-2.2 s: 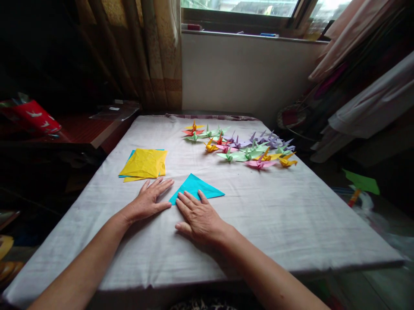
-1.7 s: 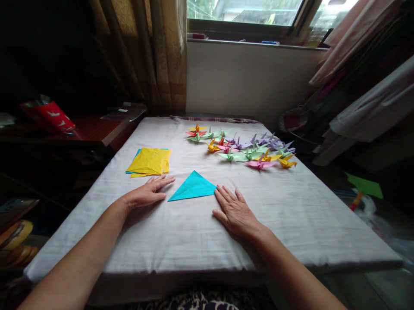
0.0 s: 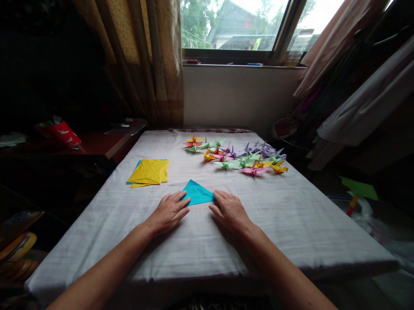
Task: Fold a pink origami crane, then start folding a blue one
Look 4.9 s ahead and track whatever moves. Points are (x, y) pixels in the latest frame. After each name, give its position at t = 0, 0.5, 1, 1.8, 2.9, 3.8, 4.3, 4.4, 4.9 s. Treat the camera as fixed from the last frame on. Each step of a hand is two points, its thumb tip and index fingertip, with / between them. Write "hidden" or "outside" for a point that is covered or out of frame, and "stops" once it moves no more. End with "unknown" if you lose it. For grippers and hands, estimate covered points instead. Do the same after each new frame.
blue origami paper sheet: (195, 194) (194, 193) (183, 177) (200, 190) (202, 196) (205, 192) stops
left hand: (187, 210)/(191, 199) (184, 202)/(183, 183) (180, 194)/(187, 184) (183, 212)/(192, 197) (186, 200)/(190, 202) (207, 212)/(211, 197) stops
right hand: (211, 205)/(210, 194) (207, 196)/(204, 183) (194, 188)/(187, 178) (219, 202)/(213, 195) (221, 207)/(216, 206) (224, 200)/(222, 202) (224, 201)/(221, 202) (224, 200)/(221, 203) (219, 201)/(221, 202)

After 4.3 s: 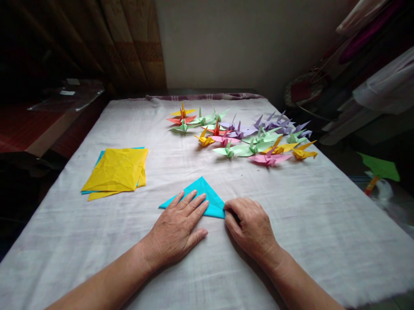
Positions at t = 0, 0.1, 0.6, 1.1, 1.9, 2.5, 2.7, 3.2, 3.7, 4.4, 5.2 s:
blue origami paper sheet: (202, 197) (201, 197) (202, 196) (202, 197) (203, 197) (199, 199) (199, 200) (202, 200) (186, 186) (180, 196) (178, 191)
left hand: (206, 232)/(211, 205) (206, 232)/(211, 205) (206, 232)/(211, 206) (205, 231)/(213, 209) (205, 233)/(215, 212) (167, 231)/(178, 210) (151, 229)/(163, 210) (180, 204)/(181, 189) (159, 185)/(167, 186) (164, 217)/(174, 211) (158, 199)/(154, 177)
right hand: (229, 211)/(225, 213) (229, 211)/(225, 214) (221, 211)/(224, 213) (225, 214)/(226, 197) (239, 244)/(228, 217) (239, 242)/(227, 217) (239, 241)/(228, 218) (230, 224)/(225, 206) (211, 205)/(205, 207) (194, 222)/(188, 212) (197, 187)/(204, 196)

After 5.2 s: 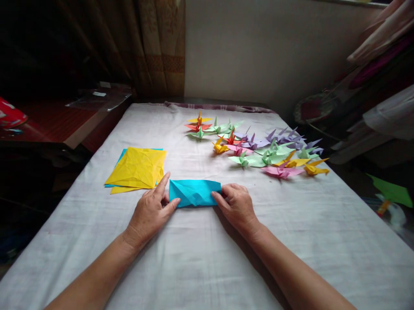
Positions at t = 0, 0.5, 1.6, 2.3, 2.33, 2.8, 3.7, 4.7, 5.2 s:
left hand: (176, 198)/(173, 177) (174, 202)/(173, 175) (199, 230)/(201, 205) (199, 230)/(203, 206) (199, 230)/(203, 207) (199, 228)/(204, 207) (166, 233)/(174, 214) (179, 197)/(175, 199) (181, 199)/(181, 189)
right hand: (213, 191)/(219, 200) (214, 192)/(219, 202) (213, 191)/(214, 194) (214, 192)/(214, 183) (214, 192)/(213, 185) (210, 220)/(203, 209) (222, 221)/(213, 211) (203, 221)/(196, 212) (202, 215)/(194, 206)

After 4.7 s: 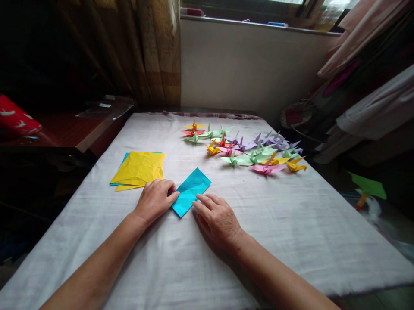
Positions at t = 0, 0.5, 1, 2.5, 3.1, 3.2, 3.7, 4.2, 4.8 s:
blue origami paper sheet: (191, 192) (189, 194) (193, 200) (194, 188) (194, 190) (193, 190) (193, 191) (192, 192) (191, 180)
left hand: (177, 193)/(173, 195) (179, 194)/(178, 186) (180, 210)/(192, 204) (198, 214)/(200, 194) (184, 219)/(188, 198) (185, 216)/(188, 199) (187, 196)/(186, 195) (182, 192)/(183, 179) (179, 192)/(187, 185)
right hand: (198, 212)/(192, 204) (197, 207)/(190, 200) (208, 208)/(200, 206) (200, 211)/(194, 199) (208, 215)/(201, 202) (208, 213)/(201, 202) (205, 188)/(202, 176) (203, 189)/(198, 181) (200, 196)/(194, 197)

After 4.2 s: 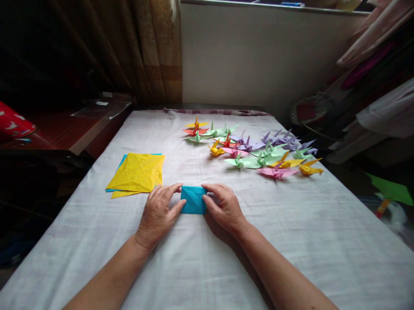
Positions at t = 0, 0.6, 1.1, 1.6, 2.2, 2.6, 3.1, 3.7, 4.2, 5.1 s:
blue origami paper sheet: (193, 200) (192, 187) (192, 186) (192, 185) (192, 188) (192, 191) (194, 190) (193, 189) (188, 191) (188, 191)
left hand: (183, 199)/(183, 185) (179, 201)/(188, 195) (182, 199)/(184, 191) (182, 199)/(186, 193) (184, 200)/(187, 199) (183, 200)/(185, 200) (190, 220)/(192, 222) (194, 221)/(196, 197) (181, 212)/(180, 215) (170, 209)/(177, 209)
right hand: (205, 196)/(200, 187) (202, 207)/(195, 207) (205, 203)/(205, 208) (207, 205)/(205, 210) (205, 205)/(205, 210) (207, 202)/(207, 207) (217, 190)/(220, 196) (199, 219)/(200, 213) (212, 207)/(211, 209) (210, 211)/(212, 216)

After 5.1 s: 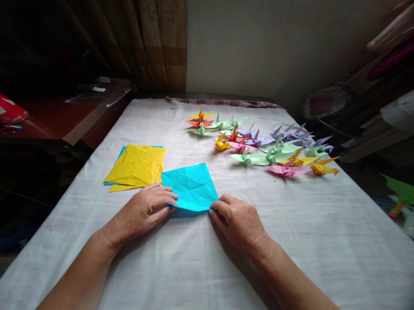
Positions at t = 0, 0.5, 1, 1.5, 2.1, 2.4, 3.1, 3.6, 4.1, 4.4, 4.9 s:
left hand: (170, 207)/(177, 206) (175, 193)/(174, 185) (186, 202)/(190, 198) (197, 219)/(201, 202) (197, 217)/(202, 205) (197, 217)/(202, 205) (197, 216)/(202, 203) (188, 228)/(196, 204) (163, 229)/(169, 202) (173, 224)/(171, 198) (199, 222)/(199, 197)
right hand: (213, 209)/(214, 214) (213, 204)/(216, 209) (213, 203)/(217, 208) (212, 203)/(216, 208) (220, 201)/(219, 204) (215, 200)/(218, 202) (206, 202)/(201, 200) (205, 204)/(198, 201) stops

